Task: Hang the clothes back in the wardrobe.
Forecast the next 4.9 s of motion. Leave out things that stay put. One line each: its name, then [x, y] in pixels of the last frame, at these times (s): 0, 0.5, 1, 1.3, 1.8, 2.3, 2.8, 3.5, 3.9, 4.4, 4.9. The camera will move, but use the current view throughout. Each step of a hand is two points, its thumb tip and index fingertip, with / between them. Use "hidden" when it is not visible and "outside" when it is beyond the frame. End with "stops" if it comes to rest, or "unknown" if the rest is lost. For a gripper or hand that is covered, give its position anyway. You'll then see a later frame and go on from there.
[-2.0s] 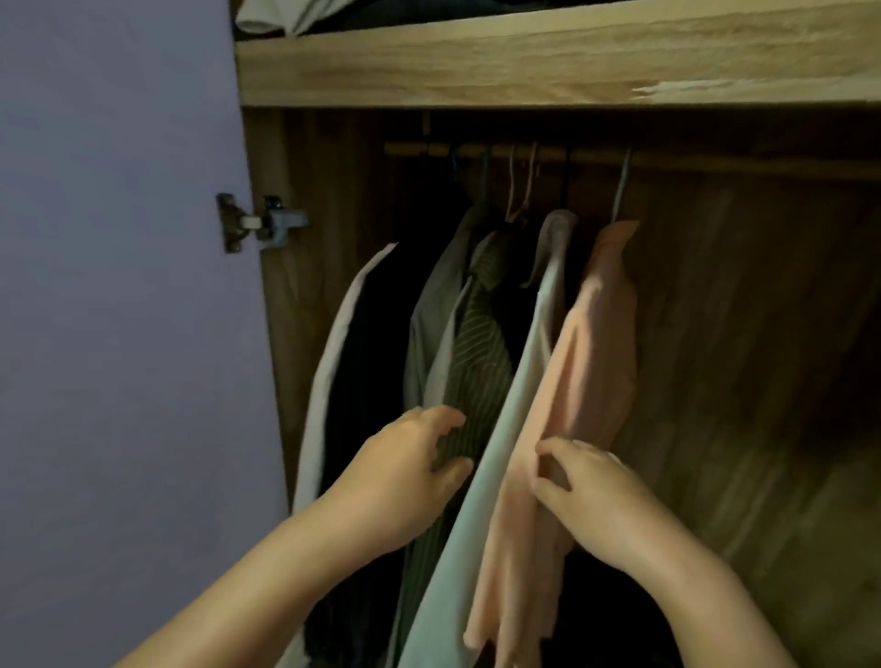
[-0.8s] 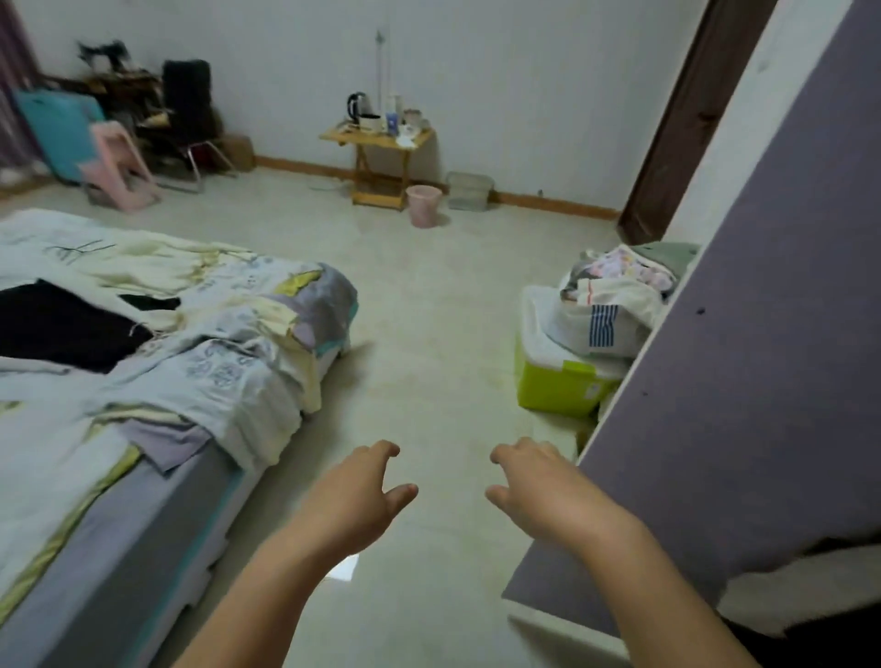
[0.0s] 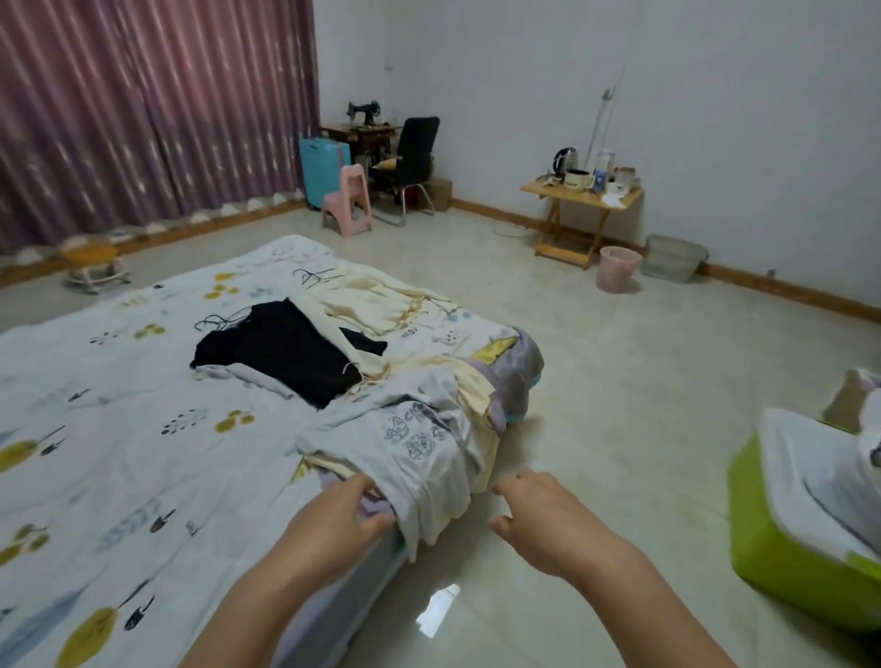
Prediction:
cream tops on black hangers: [365, 303] [365, 303] [365, 303] [365, 303] [365, 303] [365, 303] [365, 303] [365, 303] [365, 303] [365, 303] [373, 238]
left hand: [390, 507]/[381, 479] [410, 392]/[391, 380] [391, 314]/[377, 310] [401, 281]/[389, 278] [455, 252]/[440, 251] [427, 243]/[413, 243] [378, 248]/[367, 247] [348, 282]/[333, 282] [343, 292]/[334, 298] [351, 282]/[340, 286] [358, 205]/[362, 214]
right hand: [487, 507]/[492, 483] [480, 375]/[480, 366] [450, 307]/[451, 305] [458, 284]/[458, 283] [493, 247]/[490, 246] [460, 235]/[457, 235] [403, 236]/[399, 234] [349, 272]/[346, 264] [345, 281]/[345, 270] [359, 269]/[366, 264] [381, 212]/[386, 214]

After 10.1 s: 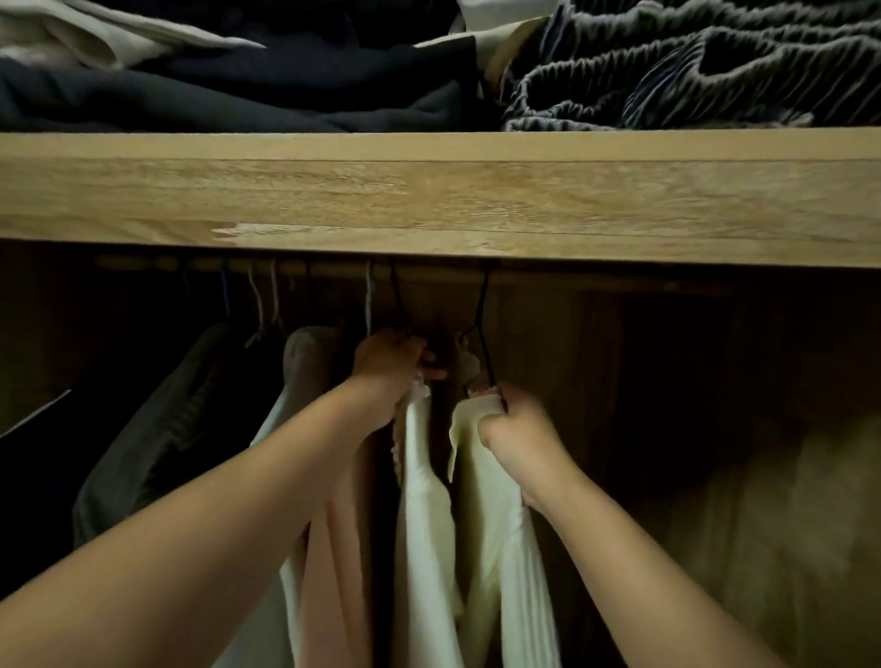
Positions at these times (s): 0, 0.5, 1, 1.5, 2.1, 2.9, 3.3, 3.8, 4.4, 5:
cream tops on black hangers: [468, 537] [438, 575] [404, 667] [404, 667] [404, 667] hidden hidden hidden hidden hidden
left hand: [415, 341]/[423, 343] [410, 409]/[401, 375] [296, 631]/[327, 552] outside unknown
right hand: [485, 426]/[462, 392] [460, 470]/[459, 408] outside/[401, 663] outside unknown

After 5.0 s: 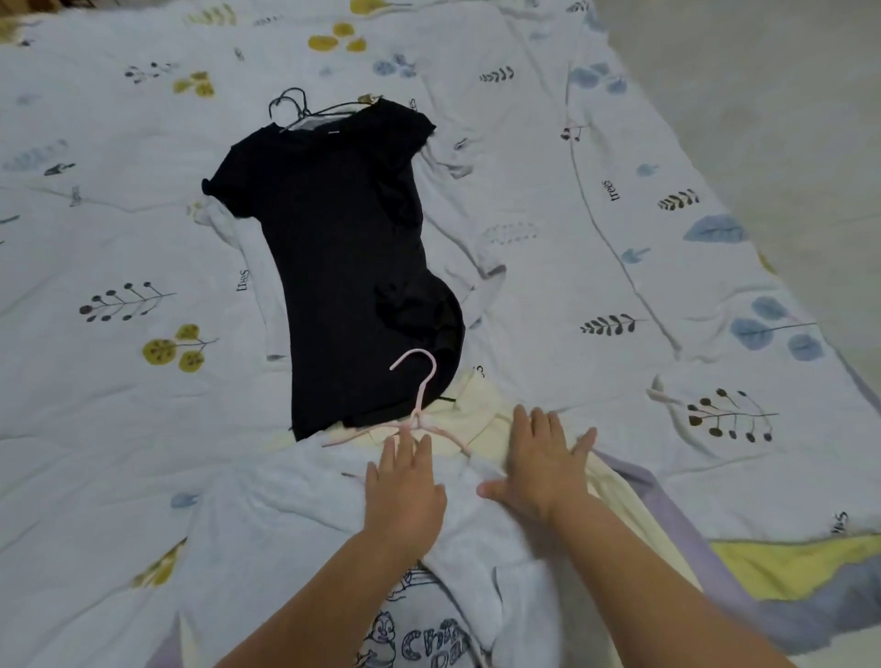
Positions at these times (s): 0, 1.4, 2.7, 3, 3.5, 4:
bunch of grey printed, yellow and lilac shirts on hangers: [434, 572] outside hidden hidden hidden hidden
left hand: [437, 471]/[422, 420] [451, 560]/[417, 605] unknown
right hand: [479, 477]/[522, 406] outside unknown

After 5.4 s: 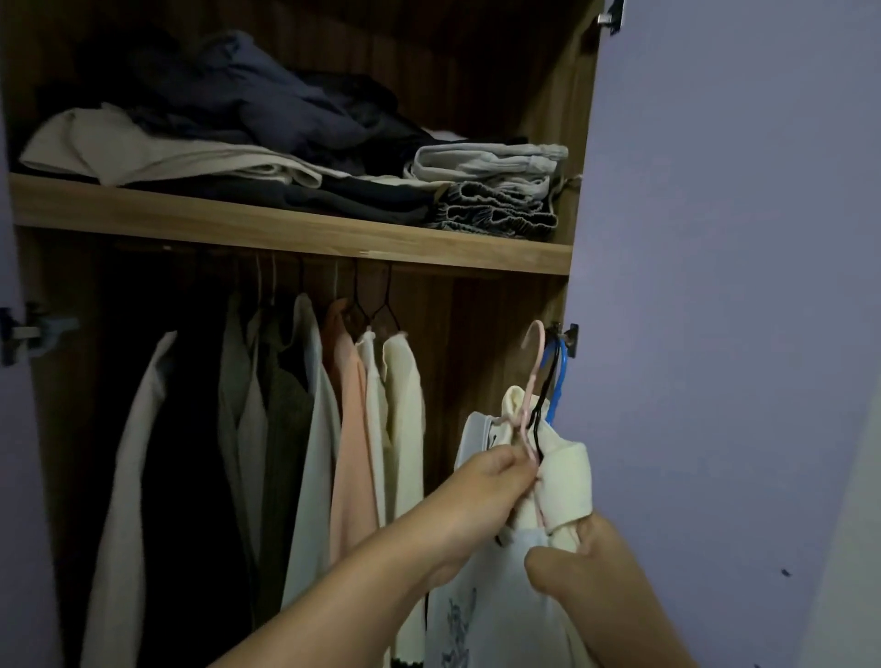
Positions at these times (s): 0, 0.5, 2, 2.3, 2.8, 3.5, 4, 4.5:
bunch of grey printed, yellow and lilac shirts on hangers: [509, 565] [480, 435] [425, 392] [434, 409] [427, 436] [427, 436] hidden hidden
left hand: [535, 457]/[560, 472] [495, 369]/[507, 376] [435, 346]/[413, 314] [435, 361]/[419, 322] [431, 414]/[416, 373] outside/[253, 625] unknown
right hand: [537, 535]/[531, 500] [477, 408]/[478, 395] [403, 336]/[400, 333] [430, 341]/[418, 351] [447, 413]/[438, 403] [358, 604]/[337, 588] unknown

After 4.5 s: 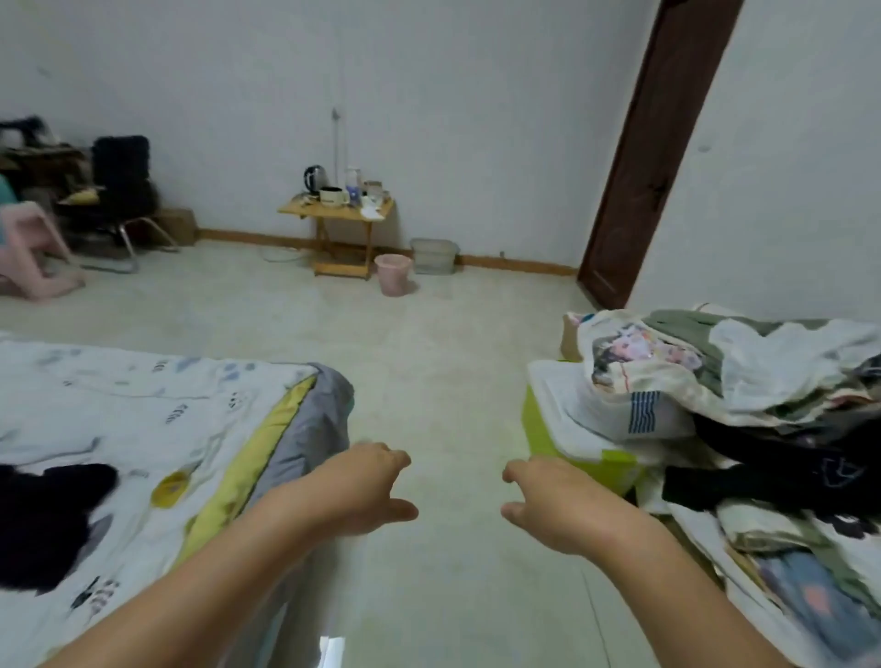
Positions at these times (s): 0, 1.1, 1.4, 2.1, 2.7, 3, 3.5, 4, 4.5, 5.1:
black T-shirt and pale top on hangers: [41, 521] [41, 521] [41, 521] [41, 521] [41, 521] [41, 521] outside outside outside outside
left hand: [419, 504]/[409, 454] [0, 424]/outside outside outside outside outside outside outside outside outside
right hand: [500, 495]/[502, 471] [99, 369]/[101, 366] [38, 360]/[36, 358] outside outside outside outside outside outside outside

